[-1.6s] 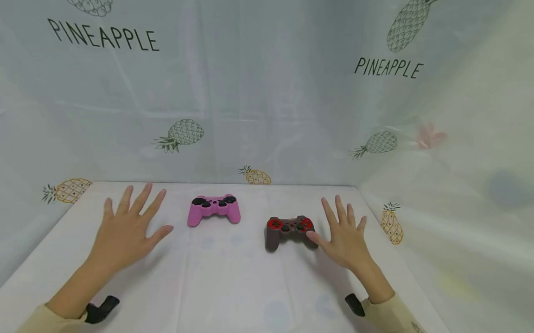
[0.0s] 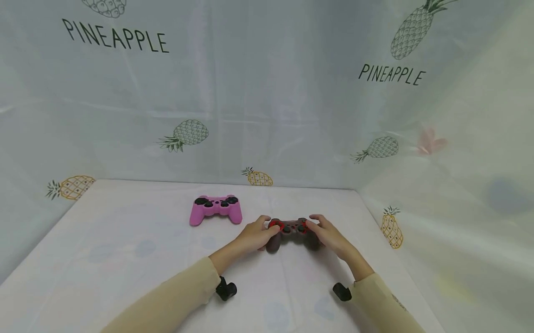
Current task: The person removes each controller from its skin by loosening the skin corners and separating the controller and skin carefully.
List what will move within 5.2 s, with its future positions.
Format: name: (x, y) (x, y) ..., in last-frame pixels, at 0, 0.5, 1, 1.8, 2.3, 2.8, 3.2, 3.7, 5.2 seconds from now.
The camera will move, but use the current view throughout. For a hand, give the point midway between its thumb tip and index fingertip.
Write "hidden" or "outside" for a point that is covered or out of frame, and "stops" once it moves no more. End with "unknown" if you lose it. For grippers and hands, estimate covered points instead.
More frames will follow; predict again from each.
red game controller: (291, 227) (291, 227) (289, 228) (259, 227) (243, 234) (239, 237) (239, 237) (237, 242) (235, 252)
translucent gray controller skin: (291, 229) (291, 230) (289, 231) (259, 230) (243, 237) (239, 242) (239, 243) (238, 248) (236, 259)
left hand: (276, 226) (278, 226) (275, 226) (242, 223) (226, 231) (221, 235) (220, 238) (219, 243) (223, 254)
right hand: (310, 221) (305, 225) (304, 226) (274, 226) (259, 234) (256, 236) (257, 237) (255, 243) (249, 245)

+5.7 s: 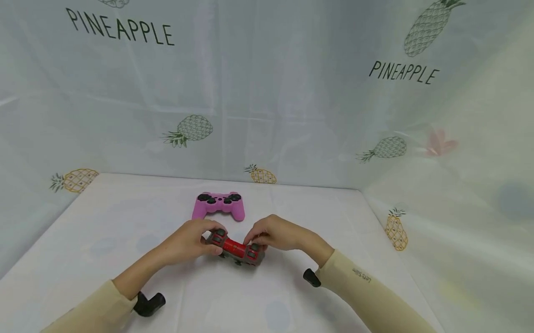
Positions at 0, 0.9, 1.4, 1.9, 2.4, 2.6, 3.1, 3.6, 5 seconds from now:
translucent gray controller skin: (236, 256) (238, 257) (240, 256) (240, 258) (240, 258) (240, 258) (240, 259) (241, 258) (246, 250)
left hand: (223, 247) (224, 248) (229, 249) (228, 251) (227, 252) (227, 252) (227, 252) (228, 251) (233, 247)
right hand: (248, 249) (247, 249) (249, 245) (251, 246) (254, 245) (254, 246) (259, 249) (265, 257) (261, 243)

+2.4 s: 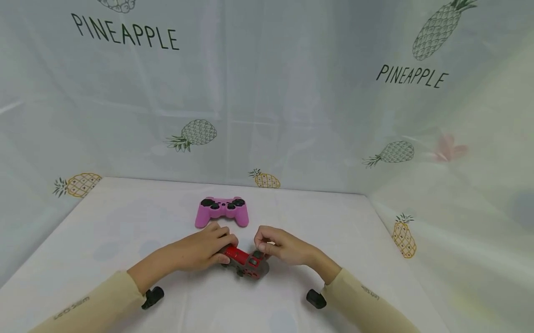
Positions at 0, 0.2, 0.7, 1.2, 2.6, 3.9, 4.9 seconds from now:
right hand: (258, 252) (259, 252) (264, 256) (270, 264) (266, 250) (261, 250) (267, 253)

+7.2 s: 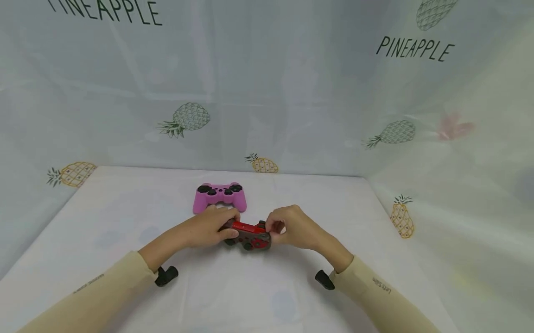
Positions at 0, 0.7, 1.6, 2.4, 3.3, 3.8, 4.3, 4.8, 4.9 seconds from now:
red game controller: (244, 229) (245, 230) (247, 231) (247, 231) (246, 233) (252, 234) (261, 236) stops
translucent gray controller skin: (248, 239) (249, 239) (251, 241) (250, 241) (243, 242) (239, 240) (248, 241) (249, 250) (249, 249)
left hand: (237, 235) (236, 235) (236, 236) (235, 233) (236, 238) (244, 241) (255, 244) (253, 244) (252, 241)
right hand: (273, 237) (273, 238) (272, 242) (279, 252) (252, 233) (252, 238) (260, 244) (262, 248) (262, 248)

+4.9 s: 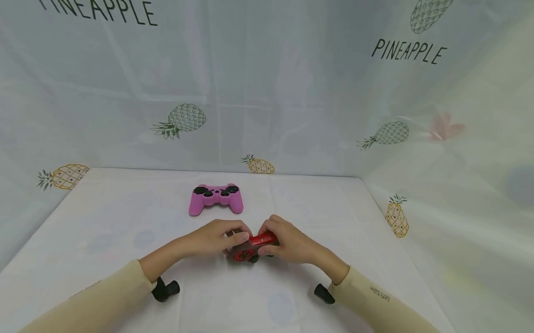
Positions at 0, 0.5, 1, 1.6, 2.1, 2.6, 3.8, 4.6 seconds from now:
left hand: (249, 242) (250, 242) (249, 246) (248, 250) (245, 252) (243, 252) (239, 248) (228, 249)

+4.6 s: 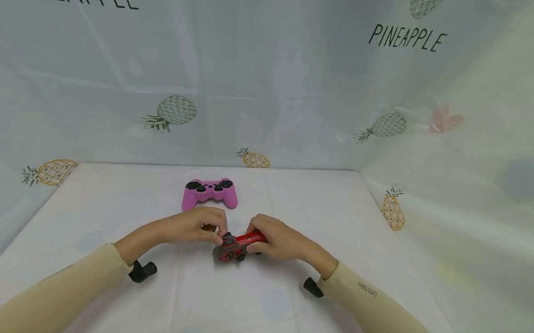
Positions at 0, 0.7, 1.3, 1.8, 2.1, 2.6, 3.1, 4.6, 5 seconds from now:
red game controller: (247, 240) (246, 237) (247, 237) (246, 233) (246, 231) (247, 231) (246, 230) (241, 231) (240, 227)
translucent gray controller skin: (234, 250) (233, 247) (234, 247) (233, 246) (234, 243) (234, 243) (235, 240) (232, 240) (232, 237)
left hand: (220, 246) (221, 235) (233, 243) (231, 238) (232, 237) (232, 237) (229, 233) (218, 234) (220, 226)
right hand: (248, 247) (247, 244) (247, 244) (245, 241) (245, 239) (245, 238) (246, 238) (243, 237) (243, 234)

